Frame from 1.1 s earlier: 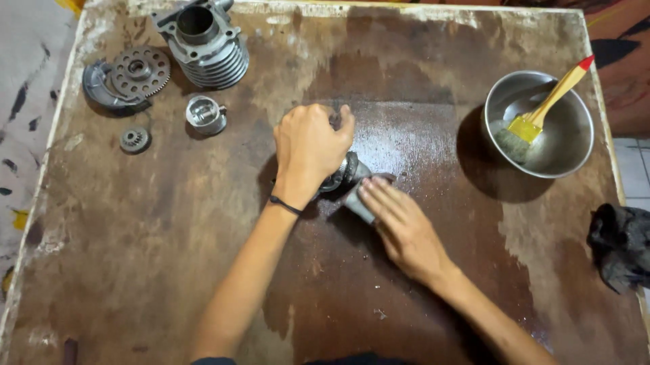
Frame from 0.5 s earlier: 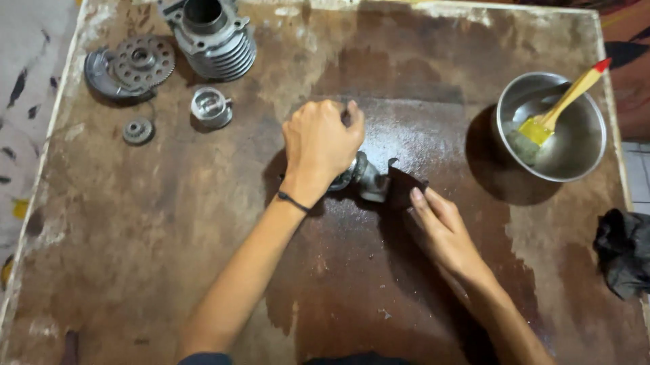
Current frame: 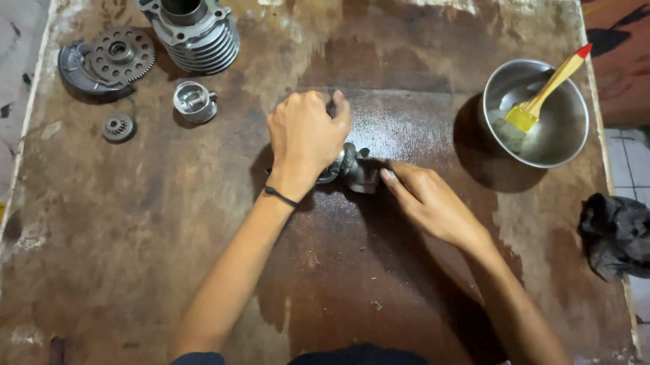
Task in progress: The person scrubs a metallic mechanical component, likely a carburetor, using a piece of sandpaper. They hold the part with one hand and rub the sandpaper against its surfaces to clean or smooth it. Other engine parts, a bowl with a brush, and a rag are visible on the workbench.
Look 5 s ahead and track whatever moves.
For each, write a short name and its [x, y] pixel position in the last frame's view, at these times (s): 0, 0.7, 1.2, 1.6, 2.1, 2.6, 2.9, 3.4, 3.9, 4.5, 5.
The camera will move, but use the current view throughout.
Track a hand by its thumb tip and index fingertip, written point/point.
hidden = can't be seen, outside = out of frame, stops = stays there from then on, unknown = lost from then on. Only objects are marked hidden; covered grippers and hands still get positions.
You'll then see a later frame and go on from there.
piece of gray sandpaper: [382, 167] [369, 178] [369, 175] [367, 164] [371, 177] [371, 163] [373, 163] [367, 155] [363, 149] [364, 155] [368, 171]
right hand: [386, 178]/[389, 179] [394, 196]/[379, 158] [375, 198]/[376, 159] [368, 181]/[369, 142] [356, 201]/[361, 164] [356, 183]/[348, 144] [356, 186]/[348, 151] [359, 180]/[341, 145] [360, 153]/[350, 136] [365, 160]/[358, 145] [365, 199]/[345, 160]

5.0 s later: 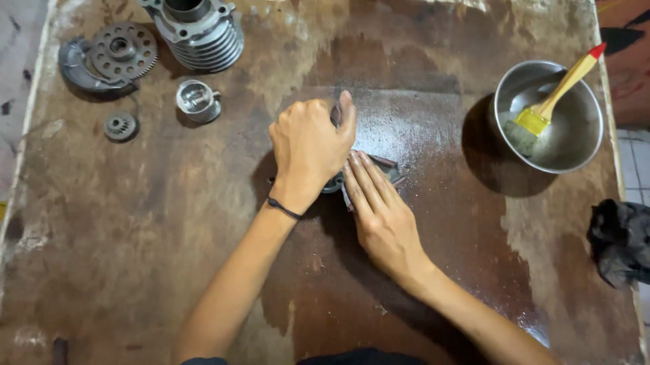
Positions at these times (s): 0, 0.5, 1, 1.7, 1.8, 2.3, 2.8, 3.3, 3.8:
metal carburetor: [331, 170] [332, 171] [333, 169] [343, 136] [335, 133] [340, 127] [336, 126] [338, 125] [335, 120]
piece of gray sandpaper: [373, 175] [356, 164] [368, 172] [378, 162] [372, 161] [389, 164] [381, 145] [381, 137] [382, 130]
left hand: [347, 95]/[328, 128] [349, 98]/[328, 130] [344, 101]/[328, 130] [396, 66]/[376, 61] [407, 79]/[384, 68] [347, 163]/[330, 90] [348, 148]/[312, 90] [351, 148]/[311, 92] [349, 143]/[304, 93]
right hand: [369, 203]/[350, 164] [358, 182]/[350, 143] [373, 200]/[367, 165] [382, 188]/[375, 161] [380, 185]/[370, 159] [387, 184]/[384, 158] [362, 175]/[393, 137] [344, 188]/[384, 133] [346, 175]/[381, 125]

